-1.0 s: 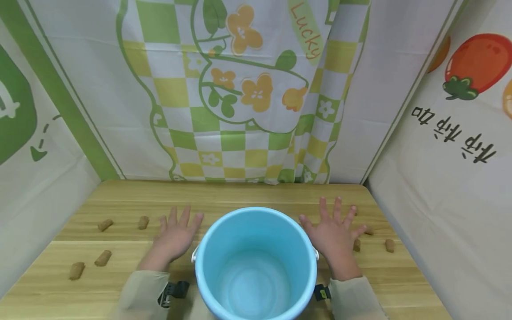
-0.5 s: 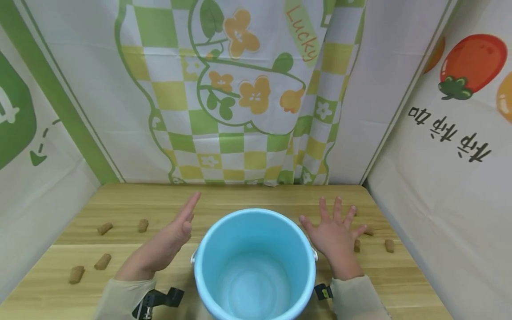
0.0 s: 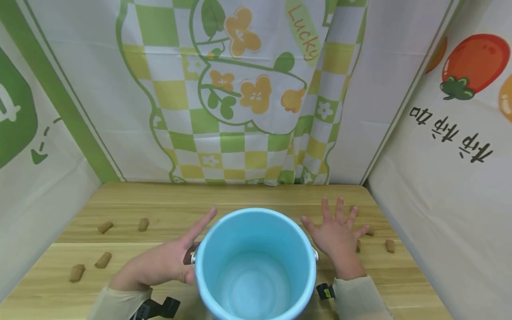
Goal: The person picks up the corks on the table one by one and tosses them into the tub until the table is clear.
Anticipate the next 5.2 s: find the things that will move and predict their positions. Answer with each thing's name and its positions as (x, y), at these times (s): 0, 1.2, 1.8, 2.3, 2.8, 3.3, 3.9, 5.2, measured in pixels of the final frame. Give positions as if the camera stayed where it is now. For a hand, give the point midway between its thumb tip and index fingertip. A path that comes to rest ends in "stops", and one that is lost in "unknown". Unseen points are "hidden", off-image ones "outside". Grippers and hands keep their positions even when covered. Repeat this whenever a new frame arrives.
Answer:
left hand: (202, 235) (210, 246) stops
right hand: (306, 205) (315, 198) (329, 200) (344, 201) (354, 203) (374, 204) (383, 214) (379, 240)

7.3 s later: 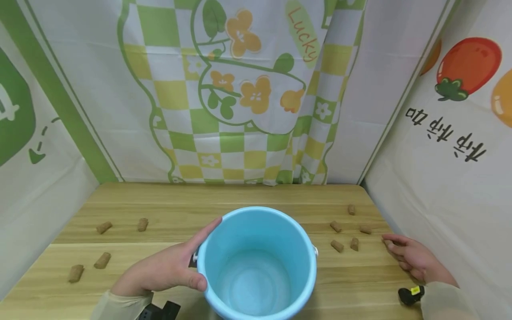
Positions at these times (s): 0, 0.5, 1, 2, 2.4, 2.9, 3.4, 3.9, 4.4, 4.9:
brown cork: (389, 244) (389, 244) (388, 242) (391, 239) (389, 230) (377, 212) (366, 202) (346, 205) (327, 209) (315, 219)
right hand: (372, 237) (372, 237) (373, 236) (380, 233) (380, 225) (370, 208) (358, 200) (338, 202) (318, 208) (303, 217)

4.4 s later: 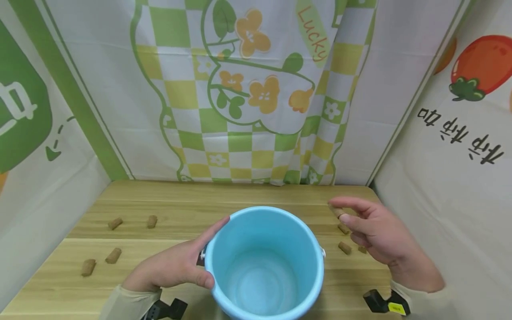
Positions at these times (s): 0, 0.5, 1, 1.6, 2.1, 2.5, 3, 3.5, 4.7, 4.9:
brown cork: (336, 211) (323, 220) (311, 226) (305, 230) (235, 295) stops
right hand: (326, 209) (311, 218) (299, 223) (292, 226) (292, 226) (295, 225) (311, 213) (345, 198) (375, 193) (375, 198)

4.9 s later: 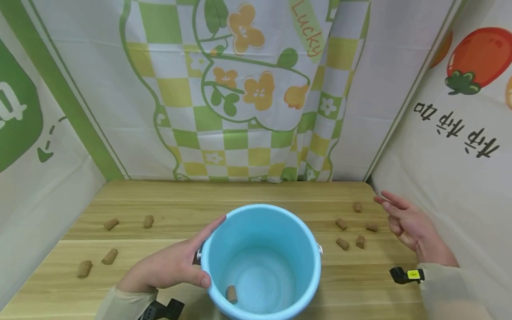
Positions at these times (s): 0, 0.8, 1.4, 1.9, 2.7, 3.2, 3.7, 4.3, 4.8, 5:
brown cork: (371, 227) (371, 227) (371, 227) (371, 227) (373, 226) (373, 225) (373, 225) (374, 224) (381, 214) (377, 206)
right hand: (371, 194) (372, 211) (367, 220) (365, 222) (366, 222) (367, 221) (367, 221) (366, 220) (374, 210) (370, 202)

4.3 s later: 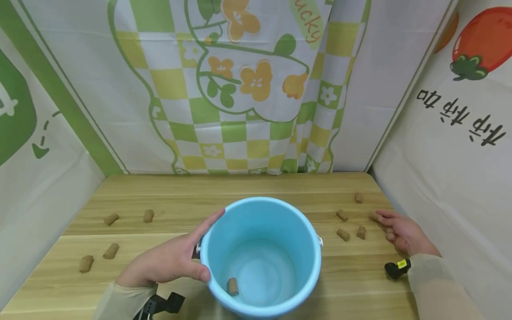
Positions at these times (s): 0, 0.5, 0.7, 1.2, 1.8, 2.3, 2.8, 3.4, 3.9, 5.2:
brown cork: (375, 216) (382, 206) (378, 198) (361, 186) (343, 193) (320, 207) (302, 214) (291, 221) (288, 225) (252, 304)
right hand: (367, 211) (375, 202) (371, 193) (354, 181) (334, 190) (314, 203) (295, 210) (287, 218) (283, 222) (325, 195)

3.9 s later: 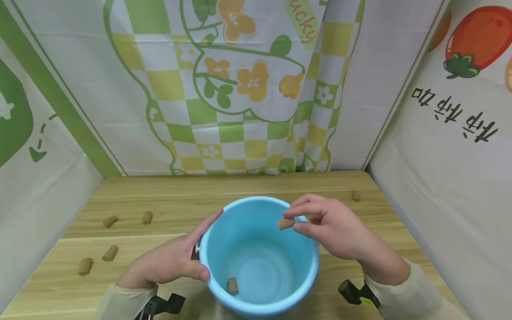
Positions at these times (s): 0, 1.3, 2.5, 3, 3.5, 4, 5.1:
brown cork: (286, 223) (251, 302) stops
right hand: (280, 220) (322, 194) (362, 193) (361, 203) (360, 197) (357, 193) (351, 194)

